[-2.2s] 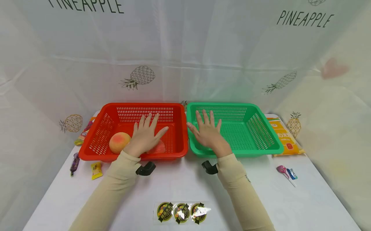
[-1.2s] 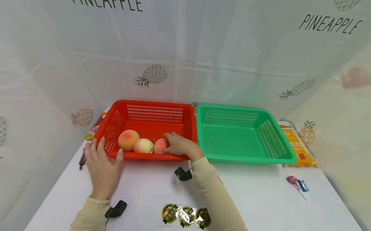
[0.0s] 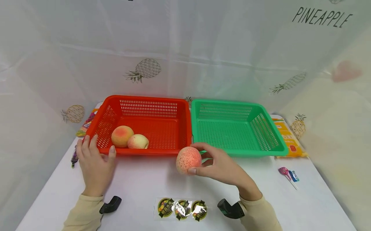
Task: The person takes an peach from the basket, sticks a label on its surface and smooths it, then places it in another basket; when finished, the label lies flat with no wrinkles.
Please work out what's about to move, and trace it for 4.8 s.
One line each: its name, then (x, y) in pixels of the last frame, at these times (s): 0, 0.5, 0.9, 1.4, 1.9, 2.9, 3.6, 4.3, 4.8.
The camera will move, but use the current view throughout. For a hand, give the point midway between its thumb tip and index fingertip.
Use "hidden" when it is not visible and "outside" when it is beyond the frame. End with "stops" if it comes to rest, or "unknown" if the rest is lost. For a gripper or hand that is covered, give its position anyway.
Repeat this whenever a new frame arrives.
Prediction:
pink speckled peach: (189, 160) (189, 174) (190, 174) (191, 172) stops
glossy label backing sheet: (182, 209) (182, 209) (182, 209) (182, 209) (182, 209) (196, 197) (195, 194) (196, 191) (193, 190)
round black and yellow label: (166, 207) (166, 207) (166, 207) (166, 207) (166, 207) (184, 195) (188, 194) (188, 192) (186, 191)
round black and yellow label: (182, 209) (182, 209) (182, 209) (182, 209) (182, 209) (199, 198) hidden hidden hidden
left hand: (101, 143) (101, 143) (101, 143) (101, 147) (163, 208) (181, 195) (184, 190) (182, 186) (180, 184)
right hand: (190, 161) (190, 174) (192, 172) (197, 171) (205, 183) (191, 192) (192, 193) (192, 189) (191, 188)

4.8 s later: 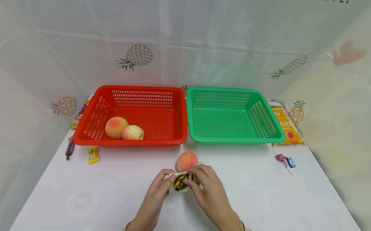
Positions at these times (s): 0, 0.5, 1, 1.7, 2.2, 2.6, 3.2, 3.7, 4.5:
glossy label backing sheet: (188, 182) (186, 181) (186, 185) (184, 196) (184, 205) stops
round black and yellow label: (181, 182) (181, 182) (180, 186) (185, 181) (202, 166) (206, 166) (197, 170) (195, 173) (190, 174)
round black and yellow label: hidden hidden hidden (188, 197) (184, 205) stops
left hand: (175, 176) (175, 176) (174, 178) (166, 190) (173, 178) (193, 163) (188, 162) stops
right hand: (185, 180) (186, 178) (185, 184) (193, 188) (211, 172) (216, 169) (206, 168) (203, 169) (191, 165)

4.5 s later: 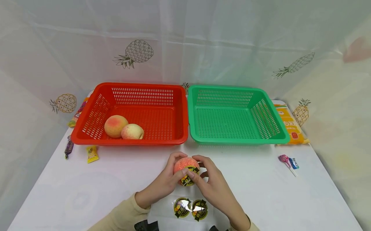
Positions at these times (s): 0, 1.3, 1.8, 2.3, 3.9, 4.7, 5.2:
pink speckled peach: (186, 169) (190, 163) (188, 163) (190, 161) (196, 145) (213, 128) (215, 131)
round black and yellow label: (190, 176) (195, 168) (195, 166) (196, 163) (205, 147) hidden hidden
left hand: (188, 165) (192, 156) (190, 156) (189, 154) (202, 143) (219, 128) (218, 130)
right hand: (191, 167) (196, 160) (193, 163) (199, 157) (287, 127) (284, 127) (284, 126)

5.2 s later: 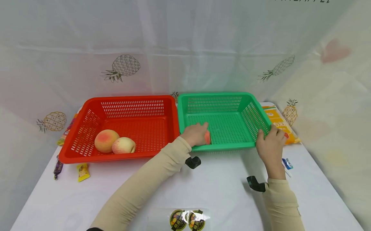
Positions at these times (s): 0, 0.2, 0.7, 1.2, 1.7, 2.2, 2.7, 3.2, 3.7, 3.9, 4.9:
pink and cream peach: (123, 146) (123, 146) (123, 146) (123, 146) (123, 146) (123, 146) (124, 143) (126, 142) (126, 135) (130, 134) (165, 176)
left hand: (209, 136) (209, 136) (201, 124) (93, 138) (81, 147) stops
right hand: (272, 128) (273, 127) (272, 128) (274, 127) (178, 124) (115, 142) (118, 139) (125, 141) (126, 136) (132, 135) (172, 177)

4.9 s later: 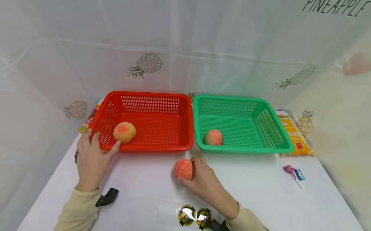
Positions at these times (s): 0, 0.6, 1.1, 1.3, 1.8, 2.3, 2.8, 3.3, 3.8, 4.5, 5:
glossy label backing sheet: (186, 215) (186, 215) (186, 215) (186, 215) (186, 217) (195, 192) (191, 182) (189, 183) (193, 193) (179, 218) (179, 218)
round black and yellow label: (187, 216) (187, 216) (187, 216) (187, 216) (185, 217) (197, 193) (202, 184) (200, 182) (206, 180) (208, 180) (214, 173)
left hand: (106, 140) (103, 137) (155, 185) (170, 207) (169, 217) (182, 192) (189, 181) (187, 182) (179, 193) (153, 204) (194, 180)
right hand: (186, 173) (183, 174) (184, 177) (190, 174) (207, 171) (206, 182) (200, 190) (207, 189) (216, 184) (217, 181) (222, 174)

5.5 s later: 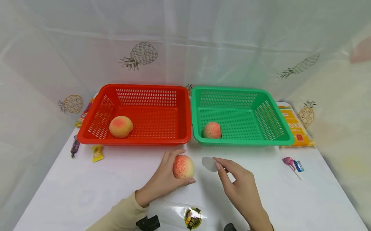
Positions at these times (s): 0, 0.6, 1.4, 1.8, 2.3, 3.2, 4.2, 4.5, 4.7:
pink and cream peach: (183, 167) (181, 171) (180, 178) (179, 176) (178, 174) (184, 178) (182, 166) (191, 137) (207, 116)
round black and yellow label: (210, 164) (193, 163) (193, 172) (194, 172) (193, 168) (199, 175) (192, 161) (199, 132) (214, 113)
left hand: (190, 167) (193, 172) (192, 181) (191, 179) (189, 175) (192, 185) (189, 165) (199, 134) (212, 113)
right hand: (217, 166) (201, 170) (190, 181) (188, 186) (189, 186) (193, 167) (243, 147) (292, 132) (292, 131)

